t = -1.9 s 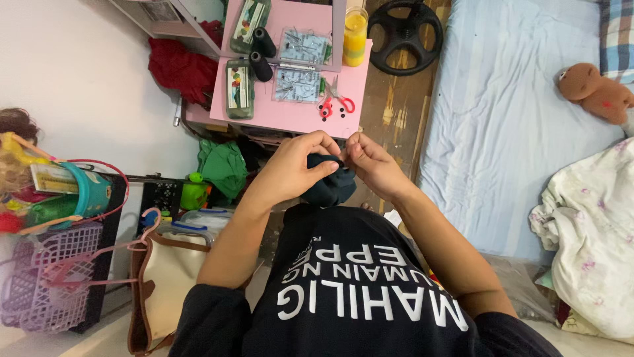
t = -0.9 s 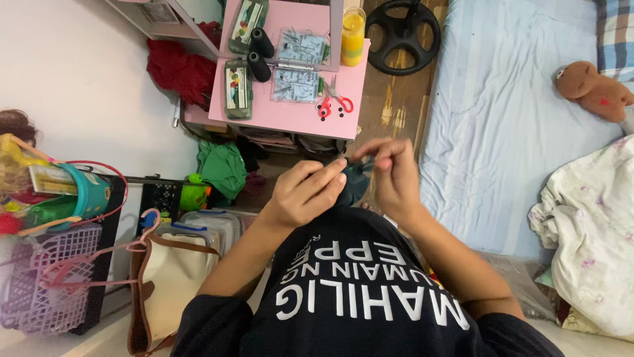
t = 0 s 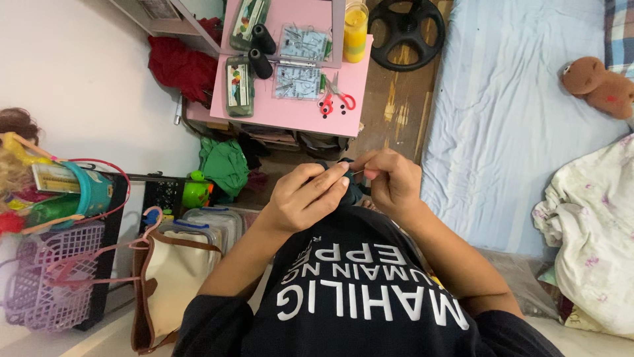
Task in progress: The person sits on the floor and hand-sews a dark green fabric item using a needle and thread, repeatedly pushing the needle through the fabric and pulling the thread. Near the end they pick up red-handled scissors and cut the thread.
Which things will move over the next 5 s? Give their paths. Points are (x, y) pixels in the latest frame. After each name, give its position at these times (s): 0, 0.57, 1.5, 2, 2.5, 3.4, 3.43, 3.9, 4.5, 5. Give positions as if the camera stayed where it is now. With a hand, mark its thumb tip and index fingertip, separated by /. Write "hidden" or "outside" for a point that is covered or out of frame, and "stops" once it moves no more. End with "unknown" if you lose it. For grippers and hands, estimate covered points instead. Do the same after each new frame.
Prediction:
dark green fabric garment: (351, 190) (349, 191) (337, 194) (338, 194) (343, 193) (350, 193) (350, 193) (352, 193) (359, 193) (348, 191)
sewing needle with thread: (358, 173) (352, 173) (343, 172) (345, 171) (348, 166) (354, 172) (354, 172) (352, 172) (354, 172) (347, 156)
left hand: (342, 181)/(343, 179) (338, 181)/(344, 175) (335, 178)/(339, 170) (338, 174)/(342, 169) (341, 170)/(345, 163) (346, 177)/(348, 169) (346, 177)/(348, 169) (346, 177)/(342, 172) (352, 181)/(347, 177) (344, 160)/(336, 159)
right hand: (374, 160)/(371, 164) (360, 160)/(359, 165) (345, 162)/(344, 168) (346, 162)/(346, 168) (351, 159)/(349, 162) (360, 162)/(359, 167) (359, 162)/(359, 166) (360, 165)/(357, 167) (361, 167)/(358, 161) (349, 161)/(347, 147)

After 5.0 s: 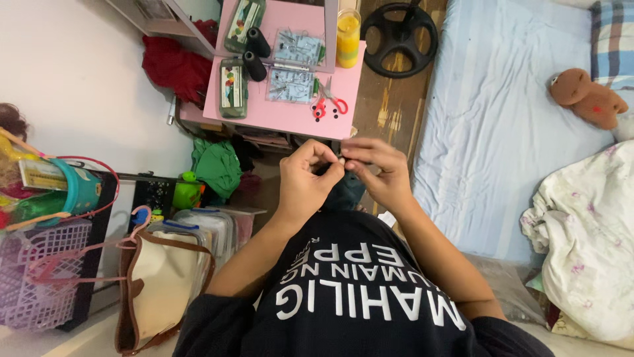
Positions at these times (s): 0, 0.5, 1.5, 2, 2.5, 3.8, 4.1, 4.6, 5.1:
sewing needle with thread: (343, 159) (381, 104) (356, 164) (366, 157) (342, 153) (354, 172) (348, 171) stops
left hand: (340, 162)/(332, 161) (352, 160)/(364, 149) (341, 167)/(352, 139) (335, 162)/(336, 117) (336, 168)/(340, 114) (336, 169)/(330, 110) (335, 174)/(330, 115) (338, 178)/(333, 121) (334, 175)/(319, 114)
right hand: (344, 163)/(342, 149) (386, 104)/(382, 109) (352, 178)/(345, 157) (356, 171)/(381, 157) (347, 148)/(348, 149) (358, 173)/(363, 173) (360, 173)/(369, 175) (354, 175)/(367, 175) (351, 175)/(364, 171)

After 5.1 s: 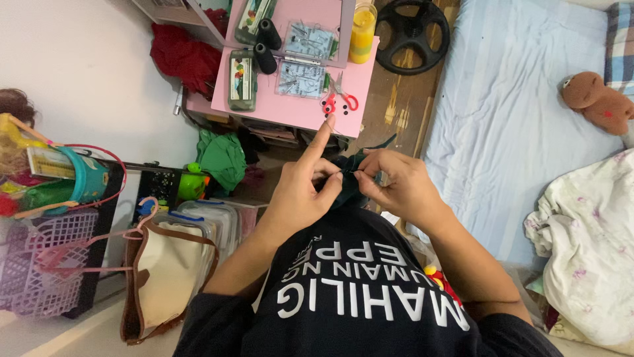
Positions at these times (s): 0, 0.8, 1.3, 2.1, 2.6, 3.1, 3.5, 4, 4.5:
dark green fabric garment: (350, 184) (349, 183) (349, 183) (350, 187) (350, 186) (352, 192) (339, 191) (337, 181) (341, 183)
sewing needle with thread: (350, 174) (351, 175) (350, 174) (346, 175) (381, 125) (381, 126) (380, 126) (338, 161) (336, 139)
left hand: (340, 178)/(328, 114) (341, 177)/(328, 116) (343, 178)/(331, 118) (342, 169)/(339, 129) (343, 175)/(366, 152) (346, 187)/(373, 163) (329, 177)/(369, 162) (327, 185)/(327, 184) (328, 185)/(320, 188)
right hand: (357, 178)/(371, 175) (359, 180)/(373, 175) (356, 175)/(373, 173) (350, 174)/(361, 163) (384, 128)/(380, 117) (359, 166)/(339, 155) (378, 127)/(383, 103) (342, 156)/(329, 146) (334, 138)/(338, 141)

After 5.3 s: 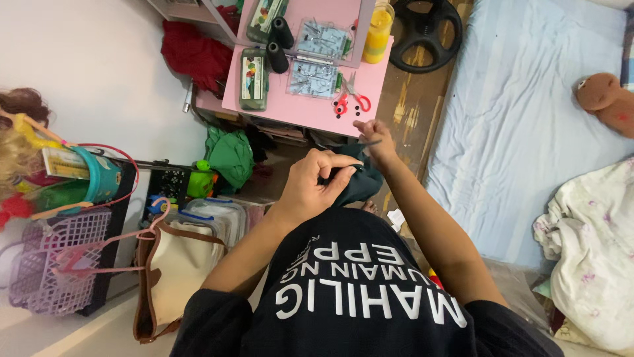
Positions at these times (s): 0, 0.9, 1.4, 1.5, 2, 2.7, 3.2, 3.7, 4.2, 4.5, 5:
dark green fabric garment: (361, 180) (359, 189) (356, 188) (357, 185) (356, 184) (356, 182) (363, 187) (378, 187) (377, 183) stops
sewing needle with thread: (363, 133) (365, 153) (353, 145) (363, 136) (365, 155) (368, 153) (367, 157) (387, 168) (379, 195) (377, 196) (374, 189)
left hand: (352, 169)/(324, 170) (359, 170)/(357, 157) (350, 171)/(337, 159) (349, 173)/(337, 160) (348, 174)/(331, 164) (349, 170)/(329, 163) (354, 165)/(346, 153) (358, 181)/(363, 173) (364, 200)/(364, 199) (363, 204)/(361, 203) (358, 203)/(367, 193)
right hand: (364, 118)/(363, 123) (368, 146)/(369, 155) (364, 144)/(360, 145) (372, 138)/(359, 136) (374, 138)/(367, 146) (387, 136)/(379, 133) (375, 154)/(368, 155) (401, 165)/(401, 165) (401, 190)/(390, 195) (397, 194)/(385, 198) (391, 182)/(385, 183)

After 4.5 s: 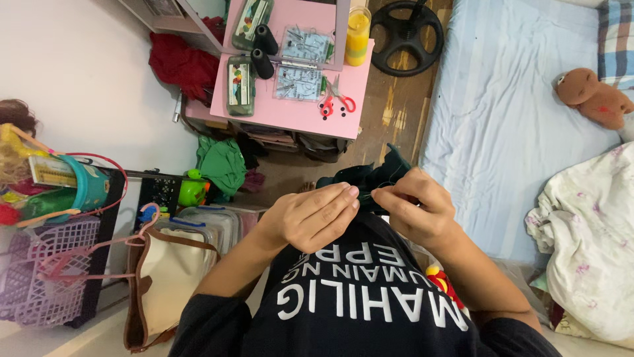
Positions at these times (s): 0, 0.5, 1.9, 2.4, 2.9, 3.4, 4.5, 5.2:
dark green fabric garment: (367, 180) (363, 180) (353, 188) (344, 182) (353, 193) (353, 190) (347, 185) (346, 191)
sewing needle with thread: (368, 193) (365, 187) (354, 167) (348, 159) (356, 103) (359, 141) (353, 173) (349, 178)
left hand: (354, 201)/(352, 201) (350, 202)/(357, 190) (346, 173)/(348, 166) (341, 162)/(344, 155) (353, 185)/(365, 163) (346, 172)/(351, 147) (340, 171)/(341, 141) (339, 176)/(345, 145)
right hand: (387, 190)/(376, 194) (381, 180)/(375, 181) (365, 165)/(356, 149) (354, 160)/(354, 158) (361, 96)/(352, 101) (360, 125)/(358, 128) (359, 178)/(375, 167) (354, 182)/(361, 175)

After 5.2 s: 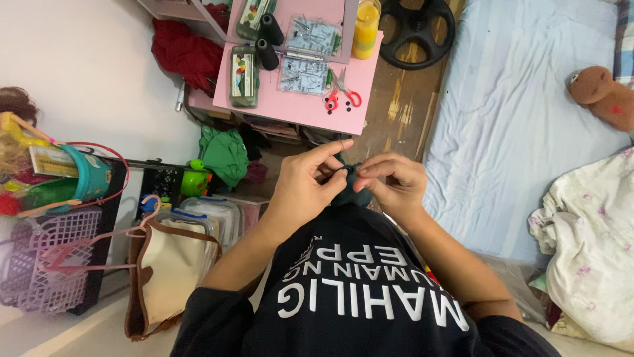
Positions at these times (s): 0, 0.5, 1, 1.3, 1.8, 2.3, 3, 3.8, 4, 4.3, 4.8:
dark green fabric garment: (350, 188) (350, 175) (347, 165) (349, 174) (350, 175) (338, 175) (350, 193) (332, 172) (326, 144) (304, 121) (248, 7)
sewing needle with thread: (353, 176) (351, 182) (348, 186) (350, 187) (351, 189) (347, 175) (353, 131) (339, 141) (330, 110) (336, 70) outside
left hand: (343, 173)/(351, 141) (344, 181)/(355, 144) (340, 184)/(344, 166) (344, 191)/(338, 187) (340, 195)/(315, 221) (331, 195)/(312, 215) (335, 170)/(311, 195) (328, 141)/(309, 148) (328, 132)/(319, 107) (315, 105)/(292, 78) outside
right hand: (357, 179)/(366, 173) (350, 192)/(365, 183) (337, 193)/(365, 194) (350, 184)/(364, 201) (340, 198)/(355, 196) (353, 177)/(356, 175) (363, 121)/(361, 127) (345, 144)/(350, 144) (342, 101)/(346, 102) (355, 53)/(357, 58) outside

